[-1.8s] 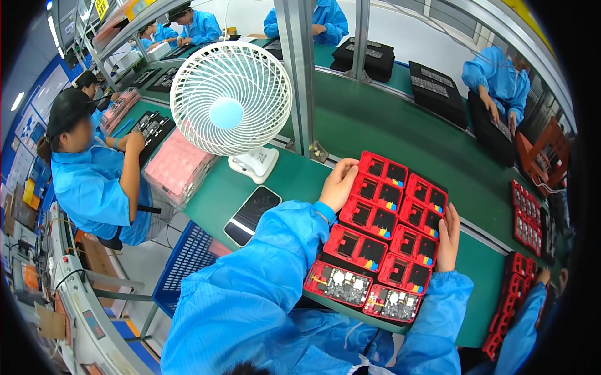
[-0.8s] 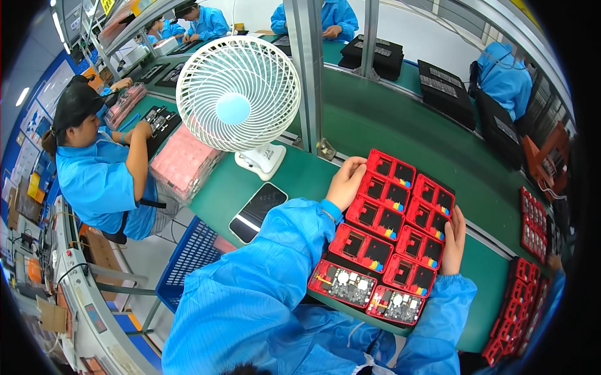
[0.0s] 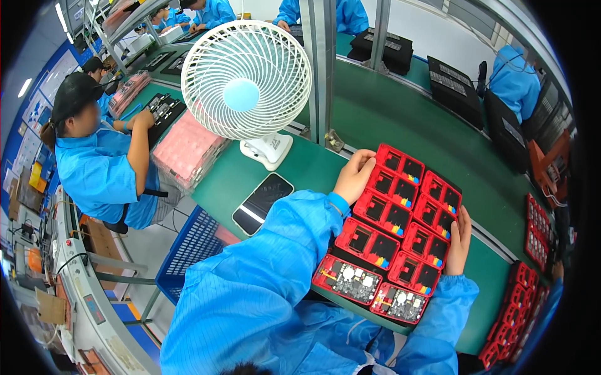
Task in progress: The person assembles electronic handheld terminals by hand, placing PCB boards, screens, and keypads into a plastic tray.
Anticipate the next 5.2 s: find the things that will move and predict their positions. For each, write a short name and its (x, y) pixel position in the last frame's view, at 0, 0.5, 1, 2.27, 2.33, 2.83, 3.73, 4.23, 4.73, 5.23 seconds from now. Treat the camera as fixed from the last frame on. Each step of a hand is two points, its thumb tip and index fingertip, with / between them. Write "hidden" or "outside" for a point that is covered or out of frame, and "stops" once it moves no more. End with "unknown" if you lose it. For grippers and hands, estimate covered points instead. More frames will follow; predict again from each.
black foam tray of circuit boards: (161, 113) (161, 113) (161, 113) (161, 113) (161, 113) (140, 197) (235, 269) (295, 304) (346, 257) (325, 254)
circuit board with screen: hidden hidden hidden hidden hidden (130, 161) (273, 187) (395, 241) (423, 202) (389, 242)
left hand: (373, 159)/(375, 156) (374, 161)/(375, 158) (346, 178)/(349, 154) (162, 174)/(177, 155) (158, 177)/(169, 157) (113, 129)/(116, 113) (161, 193)/(169, 182) (221, 258)/(231, 250) (137, 307)/(156, 281) (126, 286)/(133, 272)
right hand: (456, 223)/(461, 207) (456, 226)/(462, 209) (460, 223)/(464, 208) (464, 228)/(465, 213) (464, 228)/(465, 213) (469, 213)/(466, 197) (473, 297)/(462, 251) (423, 298)/(425, 262) (419, 272)/(435, 238) (411, 277)/(398, 287)

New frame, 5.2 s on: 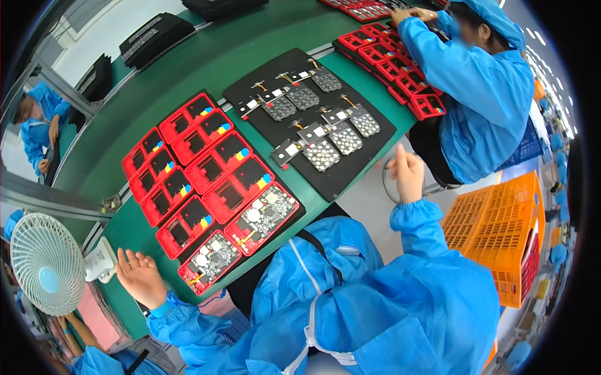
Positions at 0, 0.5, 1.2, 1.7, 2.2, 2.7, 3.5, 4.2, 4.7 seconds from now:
circuit board with screen: (362, 121) (364, 115) (335, 166) (281, 254) (282, 239) (283, 224) (263, 222) stops
clear protective film with red tab: hidden hidden (322, 138) (254, 249) hidden hidden (323, 221) (327, 210) (324, 213)
left hand: (117, 265)/(121, 246) (130, 258)/(135, 245) (169, 304)/(169, 283) (247, 266)/(237, 265) (336, 267)/(340, 251) (275, 281)/(220, 270) (299, 248)/(245, 243) (287, 250)/(250, 223) (286, 248)/(251, 219)
right hand: (397, 148)/(388, 164) (359, 115)/(370, 105) (338, 123)/(314, 125) (267, 241)/(250, 203) (273, 267)/(250, 235) (274, 248)/(263, 218) (257, 226)/(253, 196) (267, 199)/(255, 188) (262, 210)/(252, 193)

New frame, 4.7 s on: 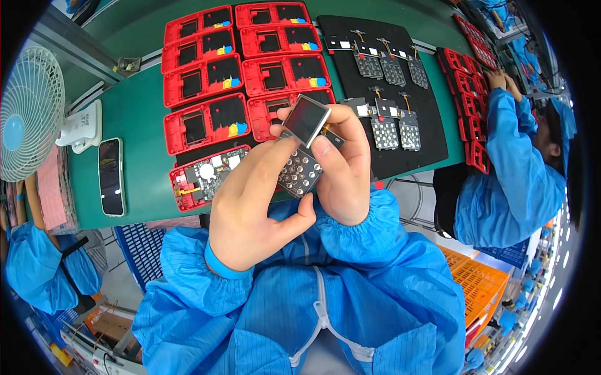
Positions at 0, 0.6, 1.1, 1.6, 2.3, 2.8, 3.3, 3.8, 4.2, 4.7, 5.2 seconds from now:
circuit board with screen: (303, 157) (308, 157) (313, 113) (314, 115) (297, 119) (307, 114) (303, 109) hidden hidden hidden hidden
red terminal housing with keypad: (276, 116) (276, 116) (276, 116) (276, 116) (276, 116) (292, 115) (297, 108) (303, 92) (309, 73) (335, 129) (333, 133)
clear protective film with red tab: (375, 179) (381, 179) (385, 115) (388, 113) (378, 121) (385, 107) (379, 121) (335, 144) (295, 132) (300, 142) (333, 157)
left hand: (303, 195)/(293, 141) (301, 196)/(296, 148) (248, 174)/(244, 140) (264, 173)/(265, 144) (266, 171)/(264, 145) (255, 163)/(259, 144) (248, 146)/(256, 127) (319, 133)/(331, 107) (251, 143)/(239, 113) (270, 123)/(266, 98) (289, 165)/(291, 146)
right hand: (313, 137)/(307, 116) (311, 157)/(311, 116) (320, 135)/(312, 109) (318, 129)/(303, 106) (316, 132)/(287, 114) (312, 131)/(291, 87) (304, 137)/(300, 108) (266, 143)/(262, 134) (315, 115)/(302, 87) (376, 130)/(298, 114) (371, 134)/(297, 115)

